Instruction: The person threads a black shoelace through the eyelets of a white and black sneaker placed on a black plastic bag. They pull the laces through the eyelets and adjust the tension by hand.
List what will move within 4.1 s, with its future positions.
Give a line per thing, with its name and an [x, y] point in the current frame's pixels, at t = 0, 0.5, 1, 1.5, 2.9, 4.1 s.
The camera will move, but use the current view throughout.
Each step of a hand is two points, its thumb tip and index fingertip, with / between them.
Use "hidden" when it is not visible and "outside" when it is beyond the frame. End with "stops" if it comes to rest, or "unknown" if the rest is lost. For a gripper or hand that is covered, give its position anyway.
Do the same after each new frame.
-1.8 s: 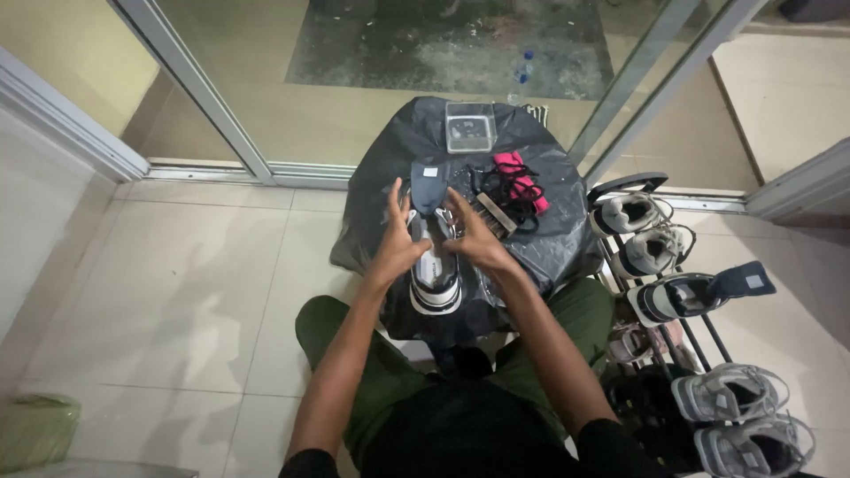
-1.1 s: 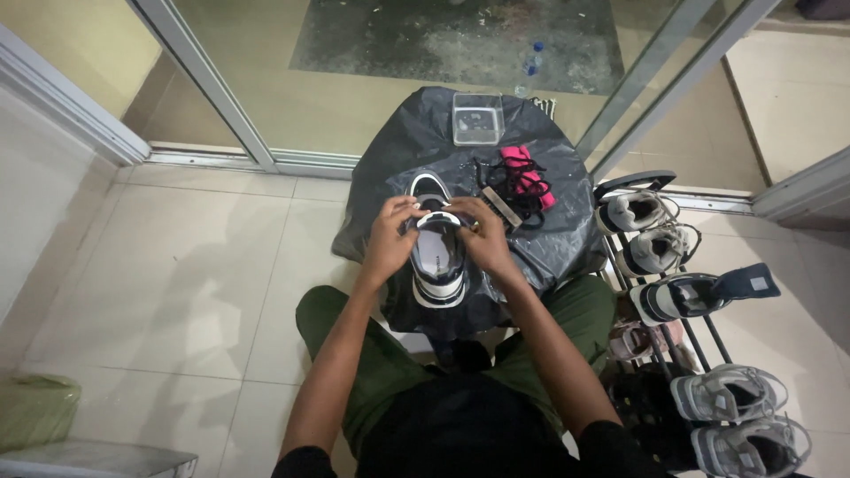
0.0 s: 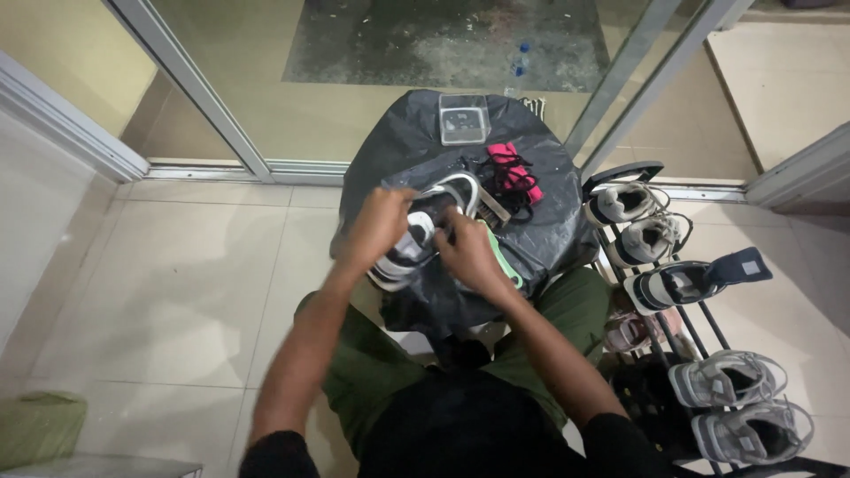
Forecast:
white and black sneaker: [425, 231] [443, 222] [423, 218] [420, 200] [417, 193] [416, 180]
black shoelace: [502, 181] [502, 181] [502, 181] [502, 181] [478, 169] [474, 154]
left hand: [405, 204]/[418, 200] [441, 185]/[451, 190] [414, 167]/[407, 134] [403, 181]/[401, 176] [419, 175]/[414, 171] [419, 173]/[416, 159]
right hand: [436, 234]/[436, 223] [398, 210]/[404, 216] [444, 195]/[457, 189] [437, 178]/[439, 176] [480, 158]/[480, 154] [457, 158]/[456, 149]

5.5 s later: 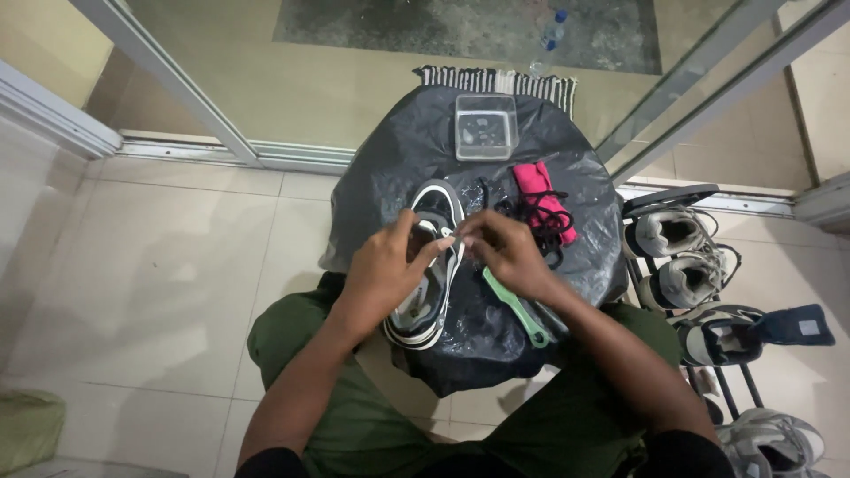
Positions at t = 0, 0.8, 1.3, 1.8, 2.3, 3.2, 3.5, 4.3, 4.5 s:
black shoelace: [531, 219] [508, 222] [504, 221] [507, 220] [505, 221] [524, 215] [516, 215] stops
left hand: [447, 245]/[417, 228] [397, 271]/[415, 261] [416, 270]/[432, 245] [414, 256]/[420, 241] [416, 256]/[428, 236] [435, 246]/[434, 235] [433, 244]/[435, 233] stops
right hand: [464, 241]/[461, 235] [455, 297]/[451, 297] [453, 286]/[456, 289] [458, 281]/[455, 283] [455, 280]/[456, 284] [461, 223]/[458, 218] [449, 228]/[445, 224] [446, 222]/[437, 227] [443, 225]/[436, 224]

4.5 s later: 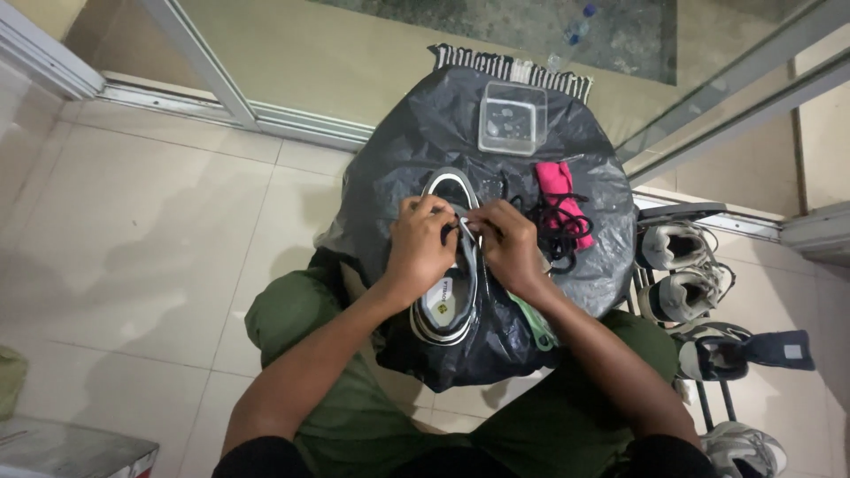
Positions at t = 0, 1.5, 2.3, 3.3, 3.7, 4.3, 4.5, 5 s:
black shoelace: [549, 223] [553, 221] [534, 219] [531, 220] [529, 220] [452, 208] [456, 209] [481, 219]
left hand: [452, 233]/[453, 230] [452, 231]/[453, 227] [452, 230]/[451, 229] [461, 224]/[458, 227] [454, 224]/[449, 230] [368, 157]/[364, 162] [421, 178]/[417, 179] [475, 219]/[478, 214]
right hand: [472, 219]/[465, 218] [483, 232]/[484, 219] [450, 268]/[458, 239] [482, 246]/[476, 238] [484, 246]/[481, 240] [482, 248]/[480, 241] [473, 242]/[478, 221] [477, 226]/[481, 214]

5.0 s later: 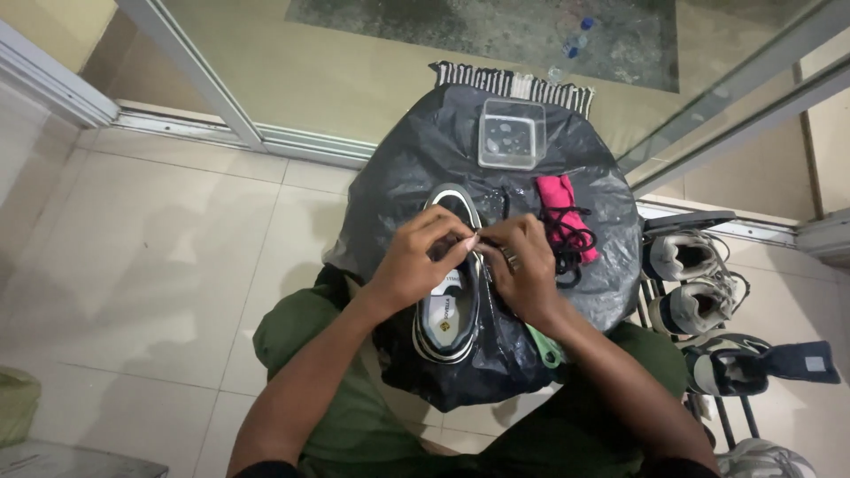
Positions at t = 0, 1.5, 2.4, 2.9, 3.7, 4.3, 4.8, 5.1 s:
white and black sneaker: [448, 275] [439, 277] [434, 281] [434, 280] [432, 283] [435, 280] [441, 279] [432, 283]
black shoelace: [478, 239] [443, 234] [502, 232] [505, 233] [513, 241] [518, 240] [523, 238] [427, 217]
left hand: [472, 239]/[475, 235] [420, 240]/[429, 228] [421, 239]/[427, 227] [432, 232]/[429, 221] [434, 226]/[429, 225] [435, 216]/[433, 217] [430, 214]/[432, 213] [405, 191]/[410, 195]
right hand: [475, 245]/[478, 234] [439, 238]/[447, 238] [436, 243]/[433, 238] [426, 250]/[427, 238] [434, 248]/[423, 254] [435, 236]/[420, 237] [431, 226]/[429, 237] [436, 229]/[432, 239]

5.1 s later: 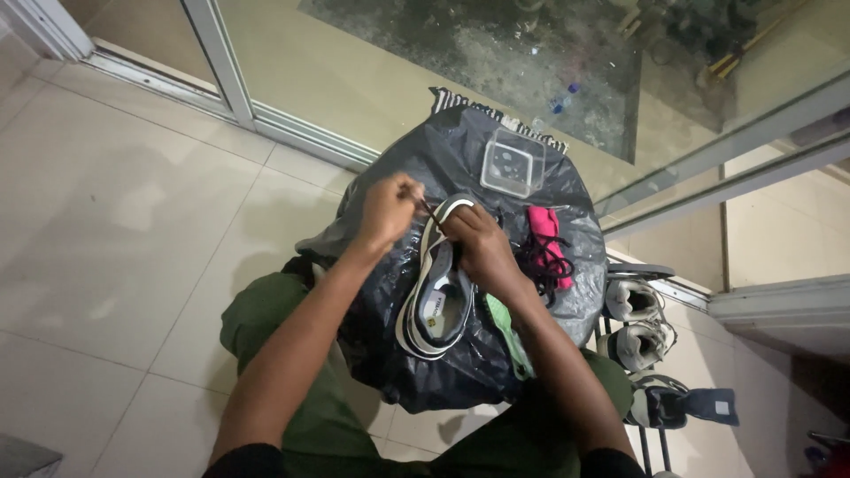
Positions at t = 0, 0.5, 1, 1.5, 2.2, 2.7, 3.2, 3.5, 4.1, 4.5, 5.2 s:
black shoelace: [436, 219] [428, 227] [436, 228] [417, 203] [440, 228] [429, 208] [456, 238] [456, 238] [445, 228] [455, 232] [457, 234]
left hand: [420, 191]/[423, 196] [414, 163]/[420, 164] [421, 225]/[444, 215] [356, 141]/[355, 145] [424, 218]/[446, 219] [376, 150]/[371, 149] [406, 229]/[422, 210] [436, 238]/[443, 233] [420, 204]/[426, 208] [409, 184]/[415, 181] [417, 107]/[416, 94]
right hand: [452, 229]/[447, 237] [448, 249]/[445, 241] [443, 251]/[434, 255] [454, 254]/[455, 262] [453, 250]/[451, 259] [454, 255]/[450, 259] [539, 232]/[536, 230] [482, 258]/[477, 250] [468, 255]/[458, 260] [518, 223]/[508, 216] [530, 208]/[533, 198]

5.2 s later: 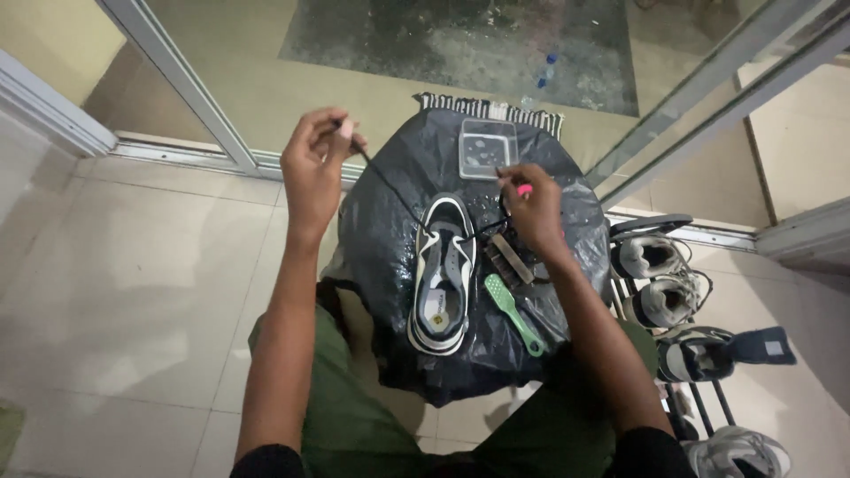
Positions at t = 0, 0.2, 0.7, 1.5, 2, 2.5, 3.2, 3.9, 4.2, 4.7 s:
black shoelace: [425, 228] [429, 241] [435, 224] [461, 234] [461, 229] [469, 231] [480, 207] [498, 253] [517, 233] [533, 254]
left hand: [345, 126]/[343, 114] [363, 85]/[361, 72] outside [451, 222]/[447, 207] [438, 221]/[439, 210] [469, 203]/[470, 193] [464, 207]/[471, 207] [554, 14]/[554, 7] outside outside
right hand: [499, 188]/[499, 178] [513, 158]/[510, 156] outside [475, 248]/[467, 229] [475, 247]/[478, 231] [485, 204]/[487, 179] [606, 92]/[593, 79] [629, 33]/[631, 9] outside outside

